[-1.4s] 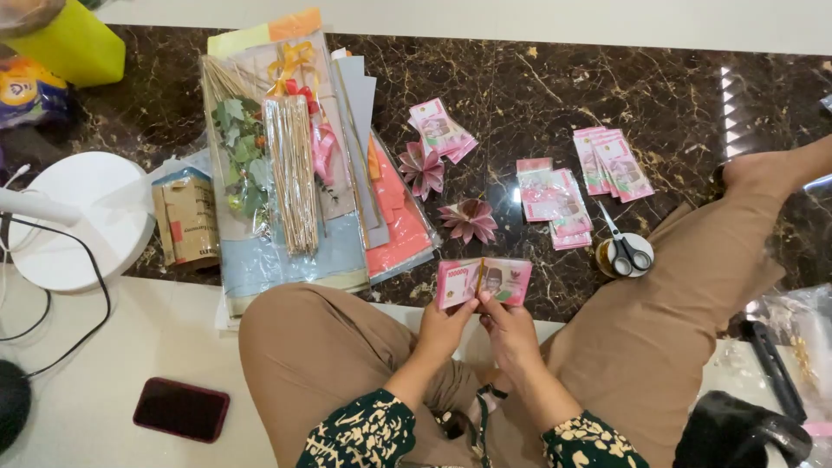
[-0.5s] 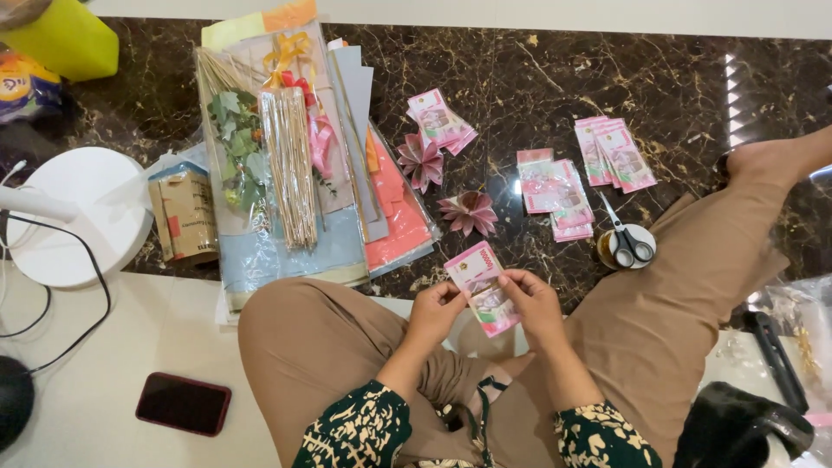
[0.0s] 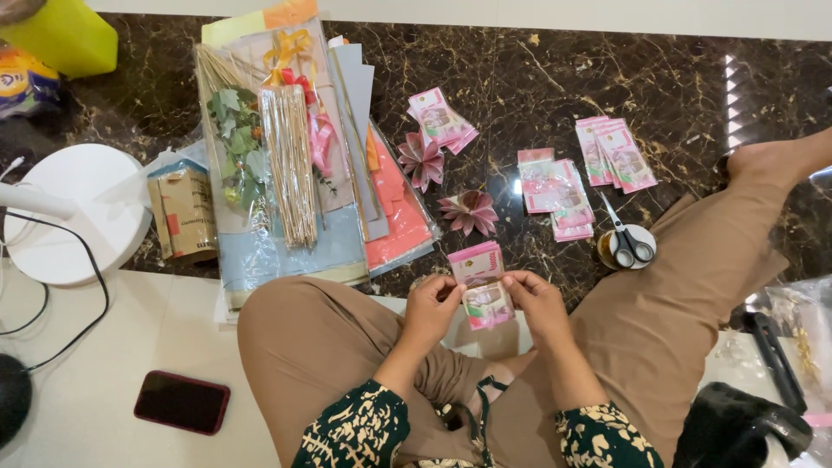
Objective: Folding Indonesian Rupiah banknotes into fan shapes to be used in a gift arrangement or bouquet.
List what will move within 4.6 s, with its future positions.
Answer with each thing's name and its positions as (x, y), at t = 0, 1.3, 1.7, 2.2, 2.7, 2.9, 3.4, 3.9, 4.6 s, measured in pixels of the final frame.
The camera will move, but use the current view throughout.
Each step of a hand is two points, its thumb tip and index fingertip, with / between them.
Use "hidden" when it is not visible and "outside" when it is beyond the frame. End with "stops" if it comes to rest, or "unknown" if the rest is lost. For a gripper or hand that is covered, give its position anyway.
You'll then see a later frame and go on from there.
stack of pink banknotes with gold twist tie: (482, 285) (506, 281) (504, 280) (518, 290) (553, 344) (558, 355) (536, 335) (534, 332) (525, 325)
left hand: (463, 289)/(459, 289) (458, 284)/(462, 285) (460, 287)/(457, 280) (477, 300)/(475, 290) (492, 342)/(488, 326) (496, 341)/(489, 330) (493, 343)/(487, 331) (495, 342)/(490, 325) (486, 330)/(484, 328)
right hand: (502, 280)/(500, 275) (511, 274)/(512, 277) (514, 276)/(515, 281) (527, 289)/(528, 291) (564, 341)/(557, 331) (545, 345)/(564, 340) (555, 336)/(552, 324) (554, 335)/(548, 329) (542, 327)/(535, 324)

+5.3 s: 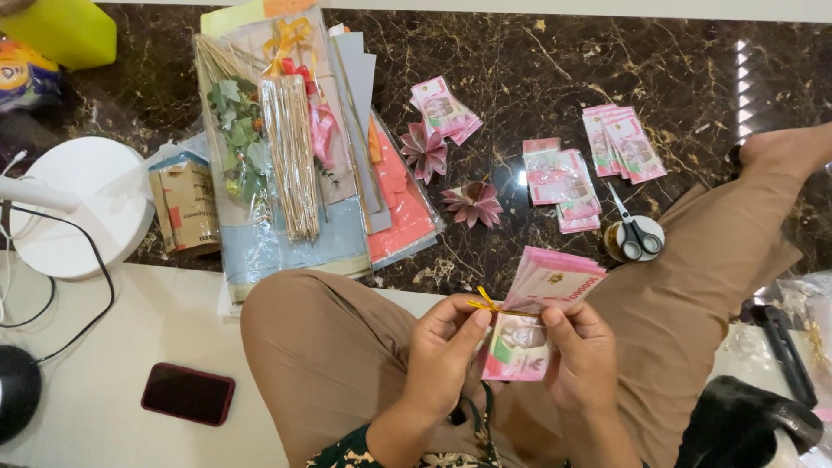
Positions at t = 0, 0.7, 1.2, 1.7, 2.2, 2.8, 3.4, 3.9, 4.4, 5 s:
stack of pink banknotes with gold twist tie: (530, 313) (529, 325) (540, 321) (540, 317) (537, 315) (517, 298) (519, 290) (514, 279) (514, 281) (508, 282)
right hand: (551, 316)/(546, 313) (544, 321)/(538, 317) (560, 331)/(560, 322) (561, 324)/(562, 320) (552, 327)/(554, 320) (547, 314)/(563, 265) (509, 320)/(517, 313) (507, 334)/(498, 315) (514, 330)/(512, 311) (521, 333)/(531, 325)

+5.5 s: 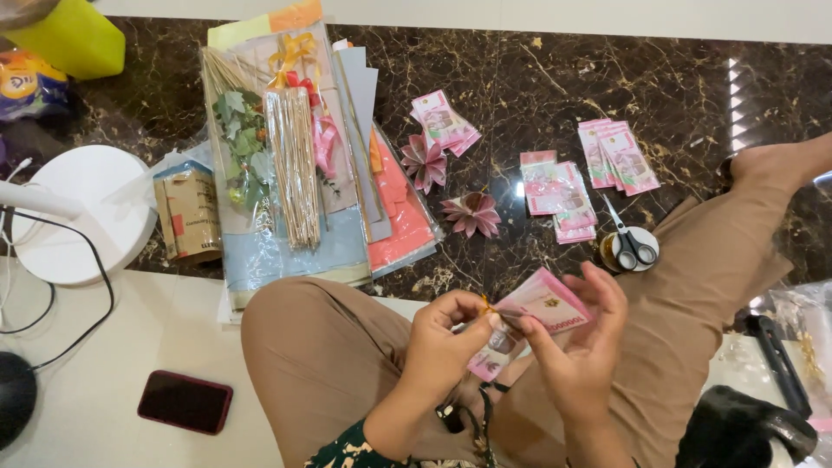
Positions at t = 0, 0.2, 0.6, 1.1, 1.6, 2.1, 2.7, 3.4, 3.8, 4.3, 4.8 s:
stack of pink banknotes with gold twist tie: (525, 320) (523, 313) (524, 315) (515, 319) (514, 309) (518, 309) (523, 311) (523, 307) stops
left hand: (489, 325)/(487, 314) (493, 323)/(488, 312) (490, 316)/(490, 307) (478, 308)/(480, 307) (487, 314)/(482, 302) (485, 316)/(480, 293) (487, 320)/(477, 306) (491, 324)/(476, 303) (508, 329)/(508, 324) (490, 319)/(479, 312) (500, 331)/(499, 315)
right hand: (522, 322)/(587, 269) (531, 319)/(563, 276) (533, 320)/(567, 280) (527, 324)/(548, 273) (527, 324)/(536, 290) (529, 322)/(530, 294) (520, 330)/(535, 297) (524, 331)/(573, 265) (516, 336)/(515, 314) (511, 342)/(520, 332) (510, 337)/(518, 322)

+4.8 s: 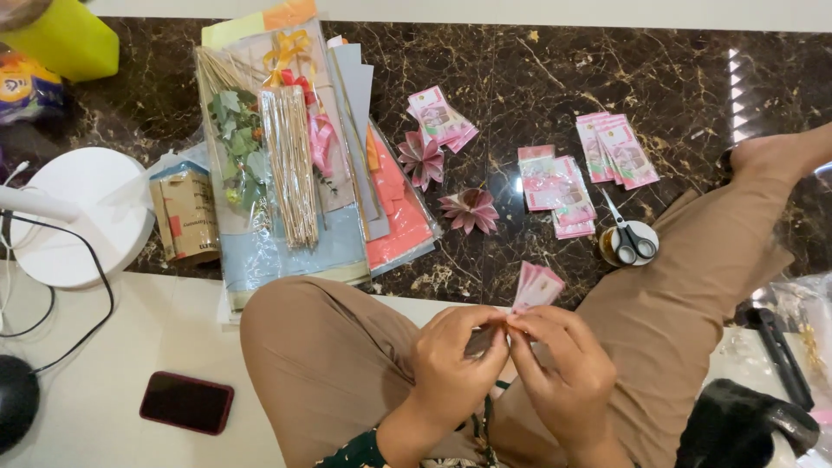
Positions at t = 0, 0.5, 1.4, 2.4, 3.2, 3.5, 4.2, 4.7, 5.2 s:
stack of pink banknotes with gold twist tie: (524, 299) (512, 296) (514, 300) (517, 297) (525, 289) (517, 289) (510, 299) stops
left hand: (500, 330)/(498, 313) (496, 333)/(497, 318) (492, 327)/(491, 312) (498, 334)/(496, 318) (510, 342)/(513, 326) (513, 342)/(510, 326) (473, 307)/(461, 302) (483, 303)/(482, 299) (475, 300)/(474, 296)
right hand: (510, 335)/(518, 320) (508, 340)/(515, 329) (509, 344)/(516, 331) (521, 328)/(531, 323) (521, 320)/(526, 311) (519, 311)/(560, 299) (540, 316)/(536, 297) (543, 304)/(537, 299) (520, 318)/(517, 304)

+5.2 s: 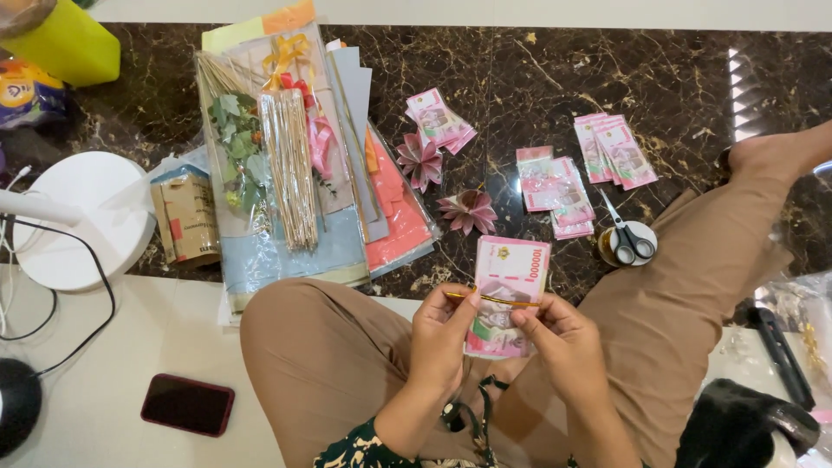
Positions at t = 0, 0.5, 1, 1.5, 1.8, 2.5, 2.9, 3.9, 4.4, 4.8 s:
stack of pink banknotes with gold twist tie: (506, 298) (520, 305) (521, 309) (527, 308) (527, 320) (526, 325) (535, 316) (523, 307) stops
left hand: (474, 301)/(473, 297) (491, 318)/(488, 306) (477, 305)/(475, 303) (457, 301)/(466, 289) (477, 319)/(486, 315) (492, 329)/(491, 323) (486, 318)/(486, 312) (480, 308)/(484, 303) (480, 302)/(480, 298) (480, 299)/(483, 295)
right hand: (519, 318)/(515, 304) (524, 317)/(525, 295) (523, 320)/(528, 304) (535, 318)/(536, 296) (535, 327)/(532, 301) (532, 330)/(528, 307) (538, 327)/(546, 309) (526, 318)/(530, 296) stops

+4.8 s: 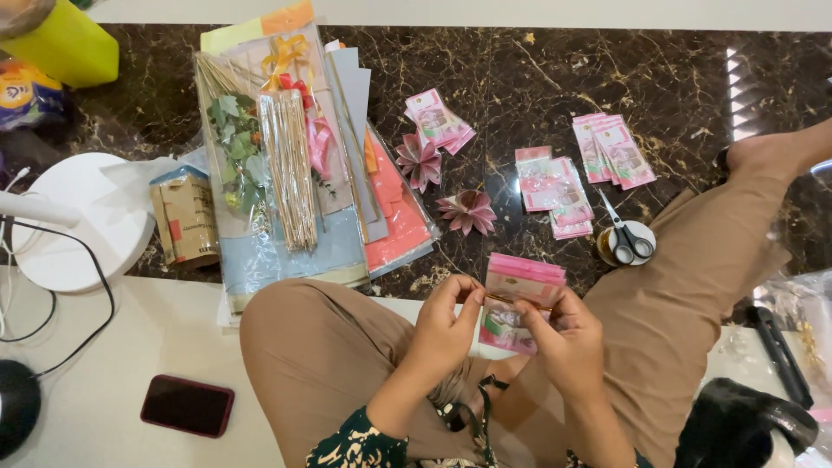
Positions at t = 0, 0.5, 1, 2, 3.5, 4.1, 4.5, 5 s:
stack of pink banknotes with gold twist tie: (517, 302) (519, 299) (522, 298) (507, 303) (496, 307) (504, 309) stops
left hand: (478, 298)/(481, 293) (480, 299)/(486, 299) (484, 311)/(484, 301) (467, 300)/(476, 286) (477, 323)/(492, 296) (483, 327)/(494, 305) (478, 314)/(484, 299) (478, 318)/(480, 308)
right hand: (522, 311)/(524, 294) (525, 309)/(526, 288) (528, 306)/(535, 286) (539, 305)/(539, 293) (506, 319)/(504, 290) (516, 319)/(514, 308) (522, 315)/(522, 296) (529, 319)/(529, 301)

